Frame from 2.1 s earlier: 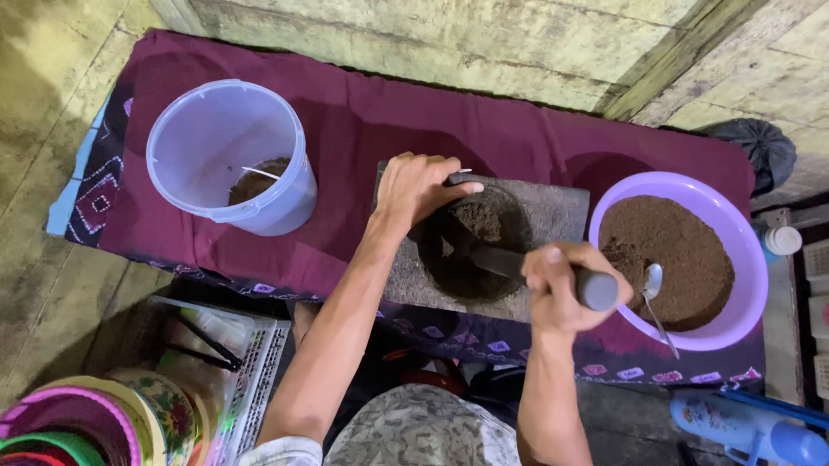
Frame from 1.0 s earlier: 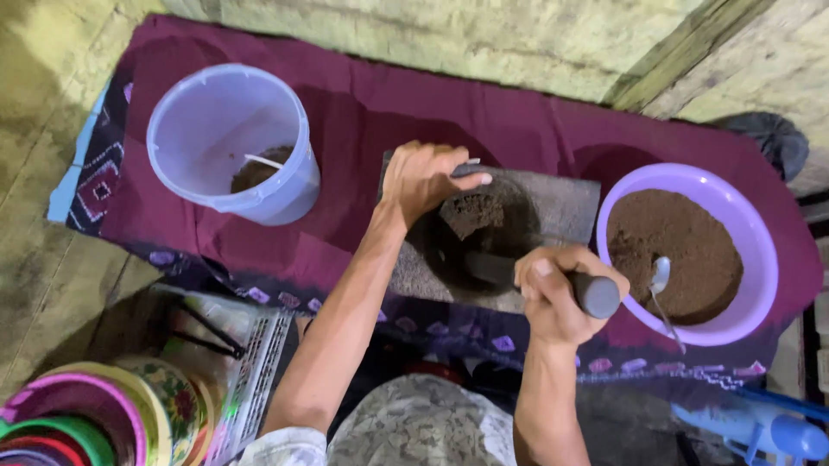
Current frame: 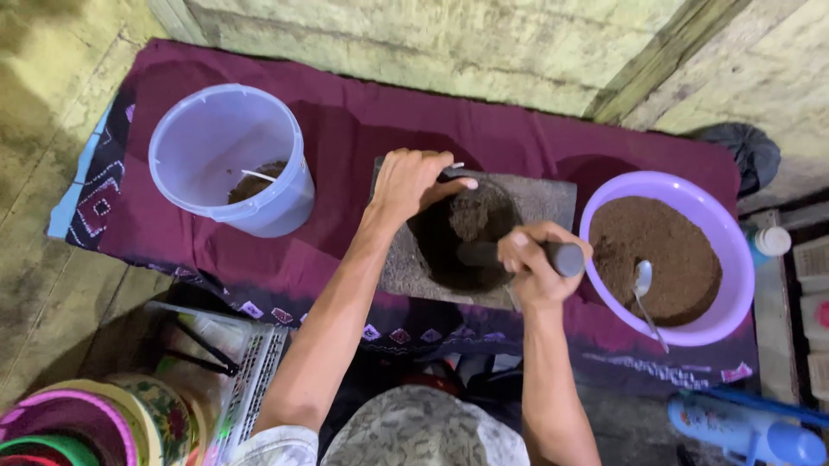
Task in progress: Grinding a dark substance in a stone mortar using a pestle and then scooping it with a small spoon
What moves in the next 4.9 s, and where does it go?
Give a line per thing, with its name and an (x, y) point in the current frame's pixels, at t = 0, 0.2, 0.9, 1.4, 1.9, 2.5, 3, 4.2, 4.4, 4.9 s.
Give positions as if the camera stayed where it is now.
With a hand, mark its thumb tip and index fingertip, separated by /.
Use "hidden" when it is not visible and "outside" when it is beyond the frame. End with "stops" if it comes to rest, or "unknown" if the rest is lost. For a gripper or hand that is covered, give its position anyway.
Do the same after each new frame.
long dark pestle: (514, 255) (533, 252) (543, 259) (548, 258) stops
small white plastic spoon: (456, 166) (460, 164) (456, 158) (473, 180) (488, 199) (459, 228) (477, 208) (473, 238) (481, 259) (483, 249)
left hand: (470, 186)/(443, 175) (463, 167)/(447, 170) (457, 159)/(465, 156) (488, 213)/(500, 215) (477, 211)/(487, 209) (457, 228)/(461, 227) (466, 221)/(481, 218) (462, 248)/(478, 243) (475, 263)/(489, 258) (478, 243)/(484, 243)
right hand: (510, 239)/(520, 262) (552, 229)/(554, 254) (582, 236)/(571, 253) (584, 234)/(572, 250) (585, 231)/(572, 248) stops

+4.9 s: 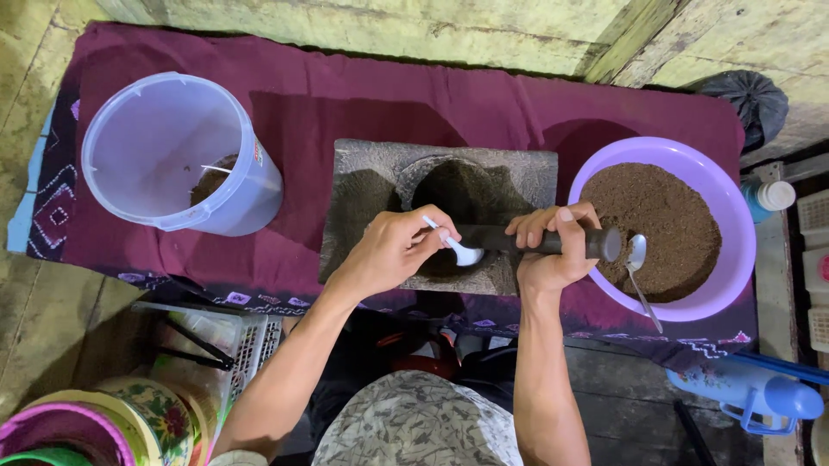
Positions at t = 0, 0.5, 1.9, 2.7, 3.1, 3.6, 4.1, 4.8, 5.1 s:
long dark pestle: (526, 239) (526, 238) (526, 240) (524, 239) (516, 225) (489, 135) (501, 129) (501, 138) (498, 139)
small white plastic spoon: (452, 242) (434, 237) (436, 221) (427, 210) (409, 194) (404, 186) (417, 192) (461, 208) (468, 203)
left hand: (446, 236)/(453, 235) (427, 232)/(438, 232) (441, 208)/(461, 199) (422, 213)/(431, 201) (409, 204)/(409, 198) (406, 200)/(406, 190) (409, 193)/(420, 185) (454, 210)/(461, 206) (465, 216)/(470, 214)
right hand: (561, 210)/(555, 232) (562, 209)/(555, 230) (563, 212)/(553, 229) (563, 210)/(557, 232) (548, 199)/(549, 223) (489, 87)/(506, 115) (510, 76)/(519, 100) stops

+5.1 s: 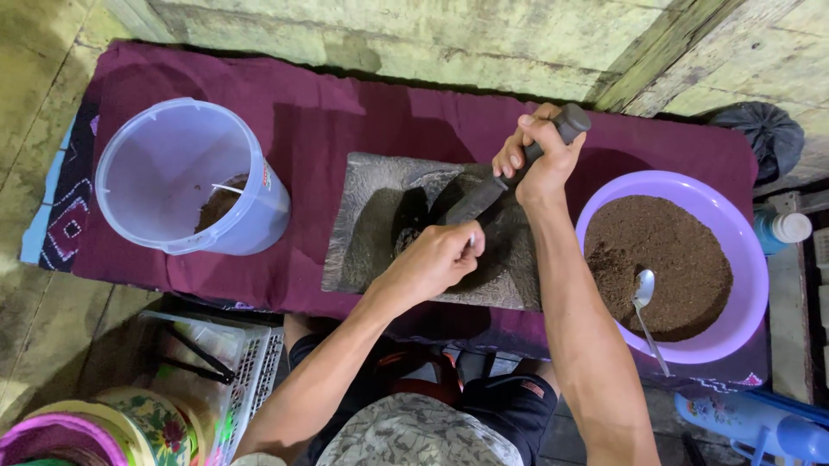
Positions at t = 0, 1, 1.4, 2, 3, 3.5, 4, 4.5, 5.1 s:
small white plastic spoon: (473, 241) (466, 240) (458, 231) hidden (434, 244) (418, 224) (422, 229) (428, 220) (427, 122)
left hand: (470, 254)/(474, 252) (470, 231)/(460, 233) (455, 238)/(455, 243) (457, 240)/(457, 244) (438, 236)/(433, 233) (423, 213)/(425, 215) (424, 208)/(435, 208) (426, 215)/(441, 214) (423, 121)/(431, 112)

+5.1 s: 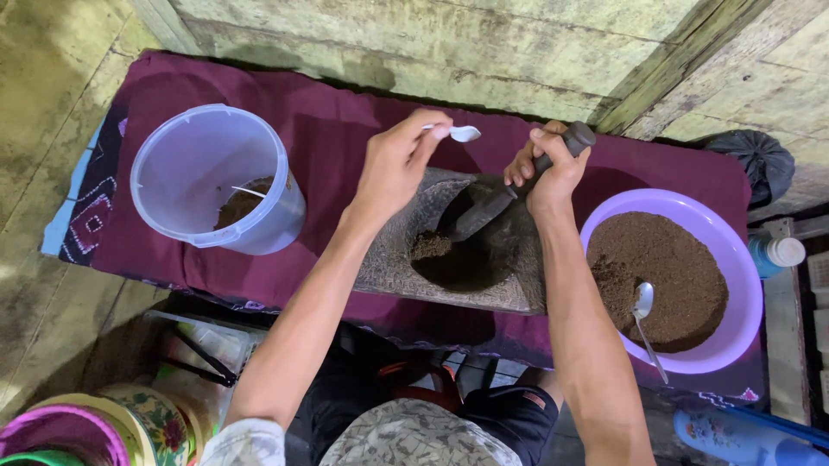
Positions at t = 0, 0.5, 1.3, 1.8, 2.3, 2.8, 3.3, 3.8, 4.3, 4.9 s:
long dark pestle: (518, 186) (518, 189) (533, 290) (481, 309) (474, 318) (487, 308) (503, 307) (518, 319) (520, 332) (476, 325)
small white plastic spoon: (451, 131) (448, 165) (445, 183) (446, 190) stops
left hand: (447, 130)/(455, 122) (453, 185)/(439, 172) (458, 202)/(430, 186) (460, 205)/(428, 193) (461, 203)/(431, 189) (460, 207)/(432, 192) (455, 212)/(437, 192) (458, 211)/(433, 193) (461, 212)/(425, 199) (458, 213)/(430, 200)
right hand: (533, 134)/(538, 156) (537, 136)/(542, 157) (550, 299)/(557, 318) (476, 316)/(484, 335) (471, 326)/(478, 342) (490, 322)/(491, 331) (505, 300)/(513, 328) (529, 321)/(531, 342) (542, 344)/(541, 360) (490, 346)/(489, 352)

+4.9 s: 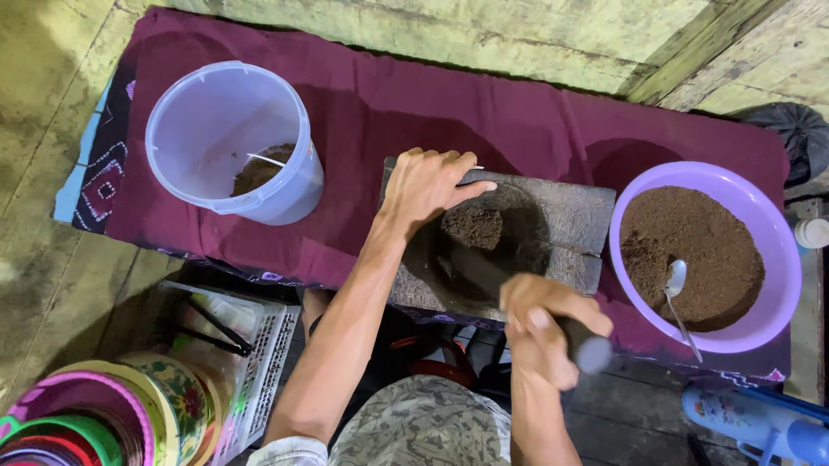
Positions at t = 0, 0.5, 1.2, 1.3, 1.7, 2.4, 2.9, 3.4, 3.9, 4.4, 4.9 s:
long dark pestle: (521, 300) (500, 283) (518, 311) (506, 282) (511, 290) (530, 319) (510, 293) (525, 296) (536, 311) (529, 314) (543, 313)
right hand: (538, 322)/(534, 329) (524, 322)/(519, 322) (533, 333)/(530, 341) (514, 305)/(513, 310) (511, 307)/(517, 312) (536, 327)/(534, 335) (517, 305)/(515, 314) (524, 309)/(530, 318) (525, 312)/(531, 326) (518, 312)/(527, 335) (557, 313)/(552, 339)

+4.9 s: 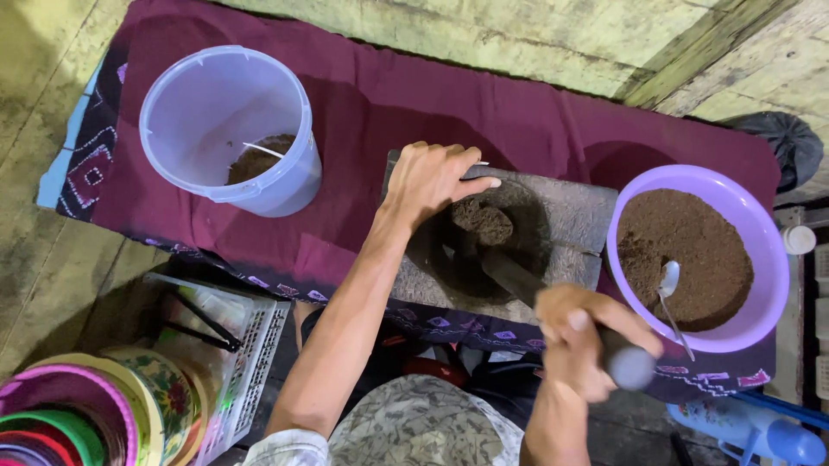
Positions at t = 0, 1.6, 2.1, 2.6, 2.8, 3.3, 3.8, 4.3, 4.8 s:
long dark pestle: (554, 308) (540, 311) (519, 273) (538, 290) (534, 298) (515, 275) (559, 294) (552, 306) (521, 278)
right hand: (569, 308)/(562, 333) (575, 331)/(576, 339) (530, 283)/(527, 297) (547, 309)/(544, 318) (555, 312)/(550, 323) (535, 301)/(530, 317) (581, 305)/(579, 317) (537, 299)/(541, 334) (521, 277)/(523, 309)

